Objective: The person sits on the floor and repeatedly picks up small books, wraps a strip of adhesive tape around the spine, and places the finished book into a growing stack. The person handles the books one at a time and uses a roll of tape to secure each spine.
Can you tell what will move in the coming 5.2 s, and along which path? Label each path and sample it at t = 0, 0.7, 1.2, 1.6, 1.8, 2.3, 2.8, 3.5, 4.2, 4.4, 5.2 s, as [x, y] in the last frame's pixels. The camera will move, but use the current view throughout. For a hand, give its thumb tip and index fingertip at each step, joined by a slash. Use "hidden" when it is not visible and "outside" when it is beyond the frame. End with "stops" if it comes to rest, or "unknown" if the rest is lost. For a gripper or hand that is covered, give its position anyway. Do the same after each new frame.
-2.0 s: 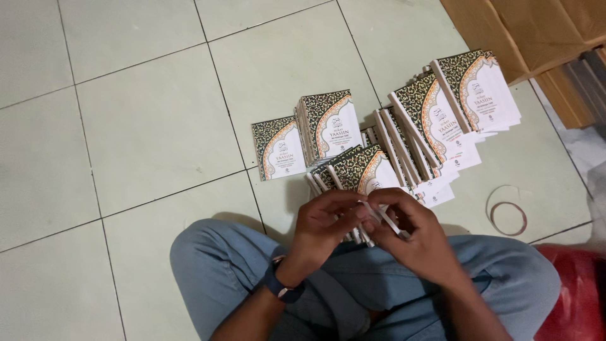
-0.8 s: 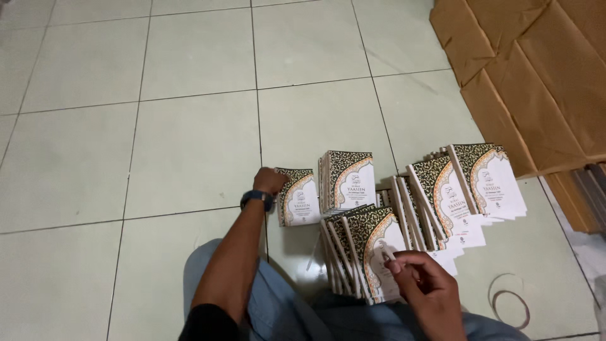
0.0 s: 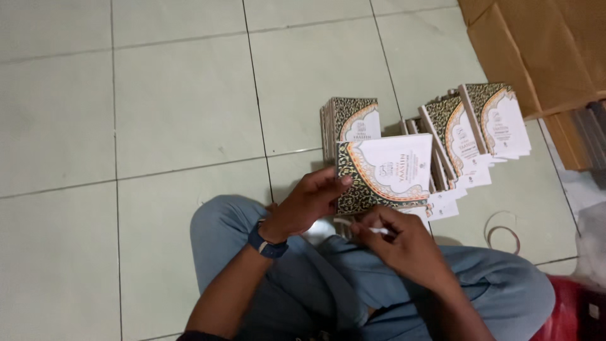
Yaasiin booklet with ornate cover: [383, 173] [389, 179] [389, 179] [387, 179] [386, 179] [387, 180] [388, 183] [386, 182] [385, 179] [385, 177] [396, 182]
left hand: [349, 179]/[329, 190] [358, 187]/[369, 177] [357, 188]/[369, 180] [357, 186]/[367, 181] [357, 186]/[365, 184] [359, 189]/[367, 186] [361, 189]/[368, 187] [358, 187]/[367, 186] [356, 188]/[363, 186] [363, 189]/[370, 179] [363, 200]/[370, 187]
right hand: [357, 229]/[365, 235] [364, 227]/[384, 237] [360, 225]/[379, 235] [362, 223]/[381, 235] [362, 224]/[378, 234] [357, 225]/[378, 234] [358, 229]/[378, 234] [358, 223]/[370, 228] [353, 224]/[370, 226] [354, 222]/[371, 223] [367, 213]/[366, 221]

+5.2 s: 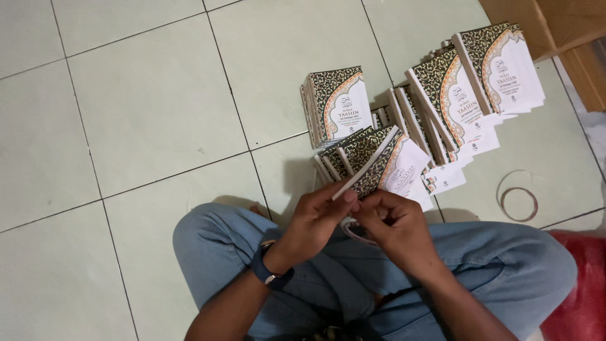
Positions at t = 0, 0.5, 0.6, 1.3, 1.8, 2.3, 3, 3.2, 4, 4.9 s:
thin roll of white tape: [365, 230] [367, 224] [370, 224] [373, 226] [370, 224] [365, 246] [368, 238] [367, 240] [372, 246] [373, 248]
Yaasiin booklet with ornate cover: [383, 169] [378, 170] [377, 169] [376, 170] [375, 169] [362, 167] [354, 174] [326, 149] stops
left hand: [347, 196]/[355, 178] [338, 185]/[351, 174] [336, 187]/[349, 176] [344, 187]/[349, 198] [350, 194]/[357, 177] [337, 197]/[340, 167] [327, 207]/[337, 169] [296, 188]/[294, 157] [275, 169]/[283, 144] [274, 170]/[286, 145]
right hand: [356, 206]/[356, 216] [352, 202]/[351, 212] [350, 202]/[351, 211] [350, 207]/[357, 225] [349, 206]/[360, 219] [356, 219]/[347, 218] [339, 248]/[338, 226] [353, 225]/[344, 233] [353, 212]/[348, 205] [358, 211]/[356, 208]

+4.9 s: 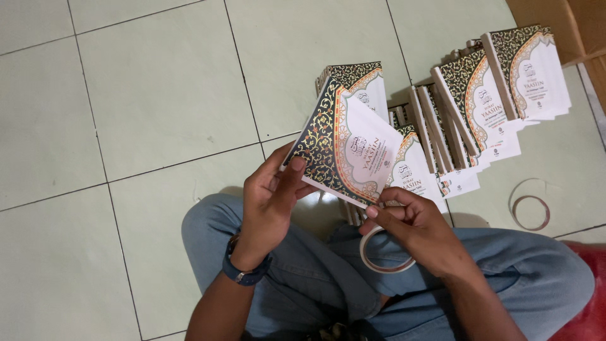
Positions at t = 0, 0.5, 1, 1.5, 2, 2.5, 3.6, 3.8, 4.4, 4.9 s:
thin roll of white tape: [388, 249] [377, 237] [374, 231] [385, 228] [393, 220] [456, 195] [510, 201] [510, 203] [496, 200] [486, 192]
Yaasiin booklet with ornate cover: [346, 145] [345, 146] [361, 136] [353, 128] [342, 139] [321, 121] [408, 179] stops
Yaasiin booklet with ornate cover: [361, 83] [361, 83] [361, 83] [361, 83] [361, 83] [361, 83] [360, 95] [360, 95] [372, 94] [371, 95]
small stack of Yaasiin booklets: [354, 83] [354, 83] [354, 83] [354, 83] [354, 83] [354, 83] [351, 99] [352, 98] [365, 90] [364, 93]
left hand: [296, 165]/[308, 139] [285, 150]/[291, 124] [371, 196]/[357, 172] [364, 192]/[326, 137] [378, 204]/[334, 149] [349, 197]/[297, 130] [360, 106]/[316, 95] [359, 103]/[314, 101] [365, 94]/[351, 96] [401, 99]/[404, 93]
right hand: [374, 211]/[372, 207] [371, 212]/[370, 217] [370, 209]/[375, 211] [383, 209]/[379, 201] [380, 205]/[377, 201] [449, 181]/[448, 174] [536, 165]/[531, 163] [537, 167]/[529, 164] [522, 163]/[511, 163] [504, 160]/[502, 160]

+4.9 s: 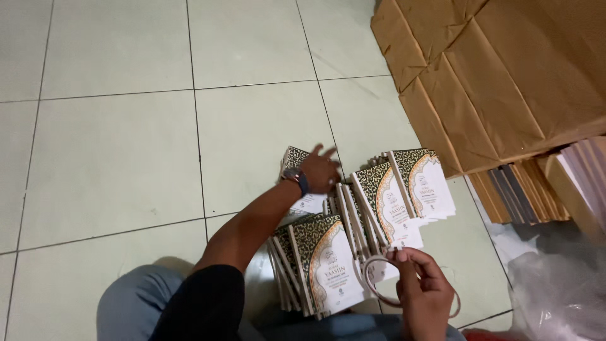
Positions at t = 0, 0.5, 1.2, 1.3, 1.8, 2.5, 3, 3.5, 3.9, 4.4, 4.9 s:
thin roll of white tape: [388, 280] [388, 276] [358, 324] outside outside outside [350, 297] [348, 307] [338, 306] [328, 303] [315, 313]
Yaasiin booklet with ornate cover: [310, 185] [289, 184] [228, 240] [218, 233] [218, 233] [218, 233] [218, 233] [225, 221] [223, 222] [240, 234] [225, 216]
small stack of Yaasiin booklets: [305, 182] [284, 183] [228, 237] [216, 228] stops
left hand: [333, 190]/[337, 185] [316, 184]/[307, 189] [244, 205]/[245, 190] [262, 268]/[268, 243] outside [277, 336]/[280, 315] [236, 198]/[234, 185] [207, 201]/[197, 179] [199, 203]/[198, 182] [242, 224]/[239, 194] [202, 211]/[198, 203]
right hand: [399, 253]/[399, 253] [404, 247]/[397, 247] [353, 293]/[352, 285] [325, 322]/[325, 308] outside [307, 316]/[310, 306] [346, 276]/[346, 276] [350, 281]/[349, 280] [329, 285]/[328, 286] [320, 284]/[319, 284] [309, 293]/[308, 295]

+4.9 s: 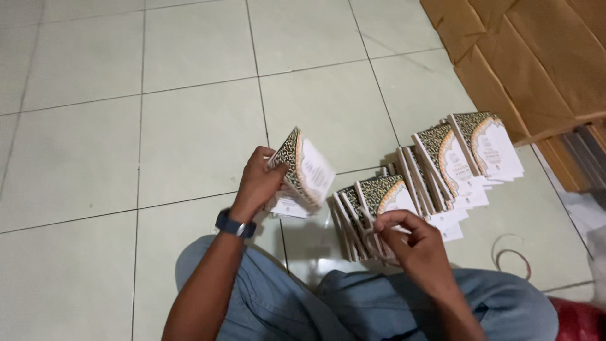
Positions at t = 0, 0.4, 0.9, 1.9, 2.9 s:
thin roll of white tape: [386, 244] [346, 221] [353, 222] [350, 225] [345, 242]
Yaasiin booklet with ornate cover: [301, 170] [337, 168] [359, 180] [356, 178] [363, 177]
left hand: [284, 165]/[279, 159] [305, 176]/[305, 178] [324, 189]/[324, 193] [323, 194]/[325, 193] [324, 192]/[333, 171]
right hand: [380, 229]/[380, 230] [327, 218]/[330, 217] [333, 221]/[341, 224] [327, 222]/[338, 221] [333, 209]/[331, 212]

